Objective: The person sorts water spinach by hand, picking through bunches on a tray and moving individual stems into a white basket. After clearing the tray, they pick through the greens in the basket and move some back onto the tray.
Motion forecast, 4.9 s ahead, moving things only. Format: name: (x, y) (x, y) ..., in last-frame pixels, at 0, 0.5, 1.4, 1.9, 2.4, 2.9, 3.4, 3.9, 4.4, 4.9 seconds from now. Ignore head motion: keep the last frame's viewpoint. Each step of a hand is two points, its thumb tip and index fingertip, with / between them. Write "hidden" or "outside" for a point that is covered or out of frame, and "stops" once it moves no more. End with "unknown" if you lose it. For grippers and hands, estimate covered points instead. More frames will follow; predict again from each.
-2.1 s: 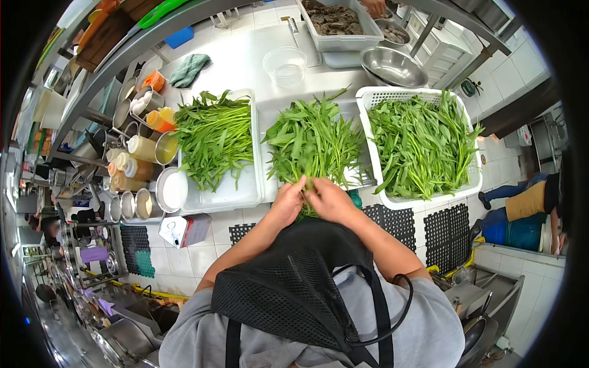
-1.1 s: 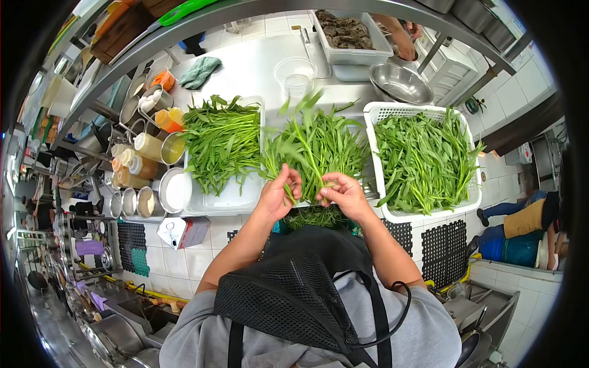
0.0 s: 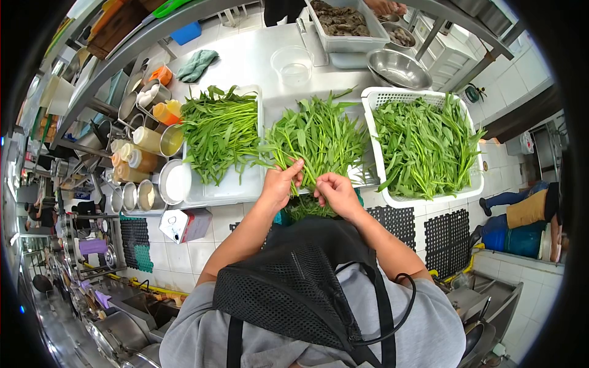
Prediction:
bunch of water spinach: (288, 156) (287, 150) (277, 156) (278, 152) (288, 149) (281, 158) (276, 156) (281, 147) (288, 145) (272, 154)
left hand: (301, 159)/(300, 162) (309, 168)/(308, 163) (281, 157)/(282, 181) (293, 157)/(301, 164) (305, 158)/(309, 158) (300, 172)/(301, 173) (293, 165)/(299, 174) (291, 149)/(298, 150) (305, 155)/(307, 157) (295, 163)/(300, 167)
right hand: (317, 180)/(315, 182) (333, 171)/(331, 175) (320, 150)/(323, 149) (333, 153)/(334, 154) (316, 180)/(316, 176) (327, 196)/(324, 196) (317, 160)/(323, 158) (316, 174)/(317, 169) (319, 179)/(318, 172) (337, 161)/(335, 166)

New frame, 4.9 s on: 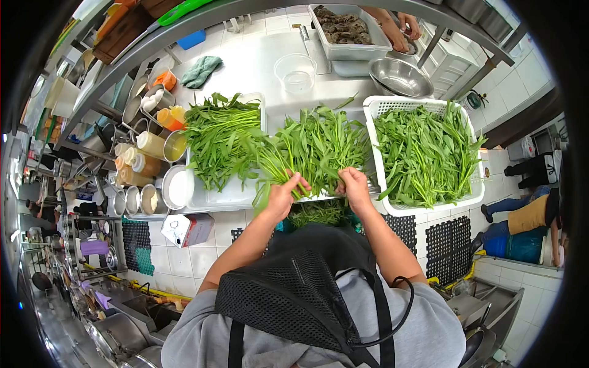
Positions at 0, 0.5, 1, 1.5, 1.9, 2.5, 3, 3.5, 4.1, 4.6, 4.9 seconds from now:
bunch of water spinach: (274, 162) (277, 157) (289, 152) (288, 155) (270, 155) (270, 152) (287, 147) (291, 153) (287, 161) (262, 161) (266, 157)
left hand: (297, 171)/(301, 175) (294, 165)/(302, 169) (309, 164)/(310, 168) (313, 175)/(315, 174) (286, 157)/(291, 170) (257, 151)/(295, 156) (301, 155)/(303, 157) (311, 168)/(310, 166) (321, 188)/(318, 185) (301, 176)/(297, 177) (281, 163)/(286, 166)
right hand: (338, 169)/(336, 174) (320, 171)/(326, 169) (313, 192)/(316, 191) (328, 179)/(326, 185) (327, 197)/(325, 200) (308, 172)/(316, 173) (314, 183)/(312, 170) (318, 184)/(315, 185) (323, 182)/(323, 186) (330, 194)/(328, 197) (325, 221)/(329, 220)

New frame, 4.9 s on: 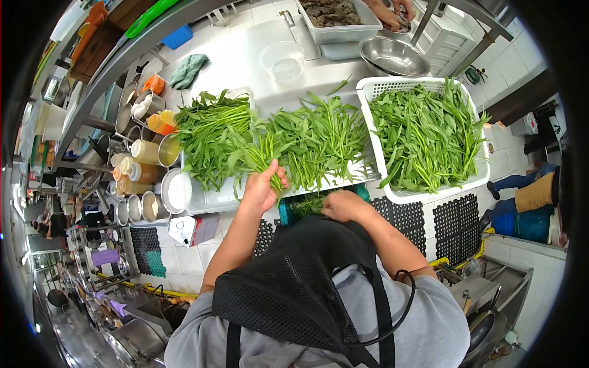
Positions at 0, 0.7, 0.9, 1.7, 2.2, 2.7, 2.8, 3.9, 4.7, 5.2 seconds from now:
bunch of water spinach: (258, 154) (263, 156) (274, 155) (262, 157) (232, 146) (258, 151) (277, 153) (277, 151) (268, 154) (223, 135)
left hand: (274, 158)/(280, 161) (292, 165)/(291, 161) (302, 166)/(303, 164) (288, 169)/(288, 164) (264, 158)/(266, 156) (284, 167)/(284, 166) (290, 177)/(284, 176) (298, 166)/(299, 168) (287, 163)/(289, 162) (256, 148)/(259, 142)
right hand: (326, 212)/(330, 211) (309, 163)/(312, 163) (305, 175)/(310, 171) (296, 157)/(291, 163) (297, 176)/(308, 172) (301, 175)/(310, 169) (307, 171)/(316, 167) (309, 182)/(307, 186) (308, 174)/(316, 167) (314, 162)/(323, 172)

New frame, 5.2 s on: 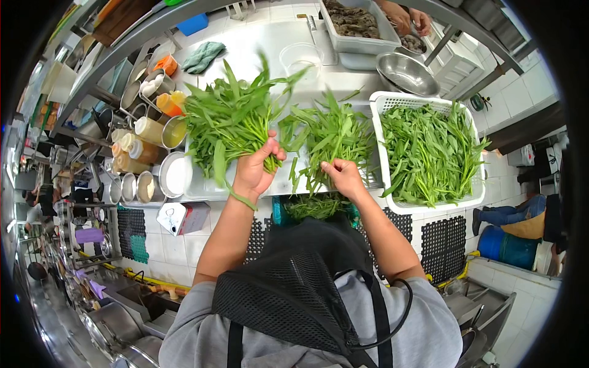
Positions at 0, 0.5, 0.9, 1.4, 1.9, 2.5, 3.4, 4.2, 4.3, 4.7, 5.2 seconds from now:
bunch of water spinach: (241, 121) (291, 150) (248, 141) (257, 149) (278, 135) (284, 131) (258, 134) (241, 137) (246, 135) (272, 139) (267, 146)
left hand: (272, 140)/(275, 134) (315, 169)/(312, 163) (267, 151)/(274, 151) (276, 157)/(280, 162) (300, 139)/(304, 141) (305, 150)/(300, 142) (281, 150)/(280, 147) (270, 144)/(274, 145) (278, 141)/(283, 138) (295, 152)/(298, 145) (298, 164)/(297, 156)
right hand: (322, 163)/(329, 174) (309, 181)/(318, 180) (313, 170)/(324, 170) (344, 128)/(341, 126) (327, 171)/(325, 160) (312, 163)/(312, 163) (336, 209)/(338, 209) (316, 138)/(320, 137) (311, 148)/(315, 146) (310, 170)/(305, 171) (318, 170)/(318, 174)

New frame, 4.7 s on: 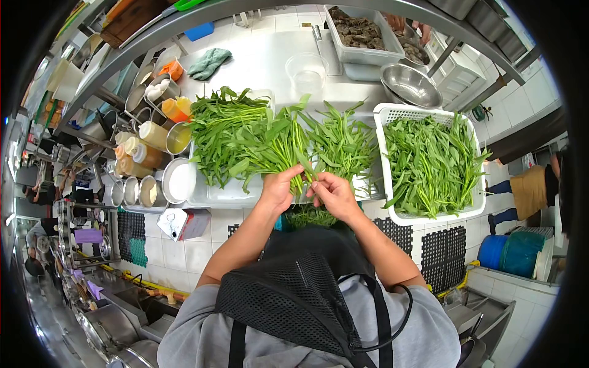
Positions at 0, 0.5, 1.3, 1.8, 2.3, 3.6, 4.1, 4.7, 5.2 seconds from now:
bunch of water spinach: (277, 149) (272, 156) (266, 157) (256, 153) (286, 161) (288, 153) (268, 143) (275, 149) (297, 158)
left hand: (299, 162)/(303, 156) (302, 175)/(301, 167) (288, 176)/(289, 166) (282, 168)/(284, 163) (316, 177)/(315, 173) (307, 184)/(305, 179) (287, 162)/(292, 163) (295, 168)/(298, 164) (321, 178)/(321, 174)
right hand: (314, 181)/(309, 182) (322, 181)/(321, 185) (341, 151)/(349, 148) (339, 164)/(341, 164) (325, 181)/(318, 178) (350, 162)/(353, 152) (350, 170)/(354, 169) (349, 163)/(350, 157) (327, 180)/(325, 170)

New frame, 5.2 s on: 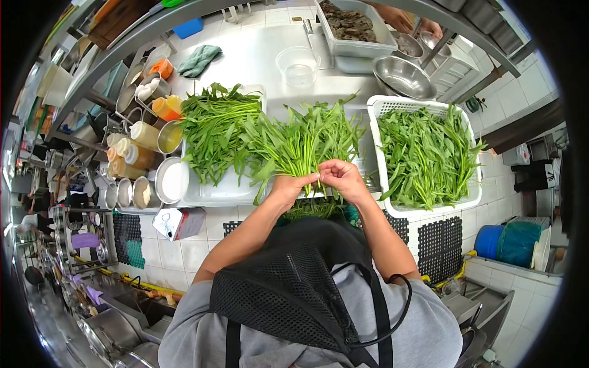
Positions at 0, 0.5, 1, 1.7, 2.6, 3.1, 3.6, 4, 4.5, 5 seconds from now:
bunch of water spinach: (290, 153) (282, 149) (277, 151) (284, 152) (290, 154) (265, 143) (273, 140) (274, 140) (281, 150) (261, 143)
left hand: (315, 172)/(316, 169) (307, 172)/(304, 163) (298, 173)/(301, 171) (308, 167)/(307, 162) (310, 182)/(309, 177) (284, 158)/(286, 156) (295, 152)/(297, 150) (292, 149)/(297, 151) (307, 170)/(307, 166) (285, 160)/(286, 158)
right hand: (321, 174)/(319, 164) (339, 160)/(339, 155) (340, 154)/(346, 148) (317, 174)/(316, 170) (320, 180)/(316, 177) (342, 156)/(346, 155) (307, 171)/(310, 171) (307, 186)/(310, 184) (328, 159)/(328, 159) (331, 168)/(330, 164)

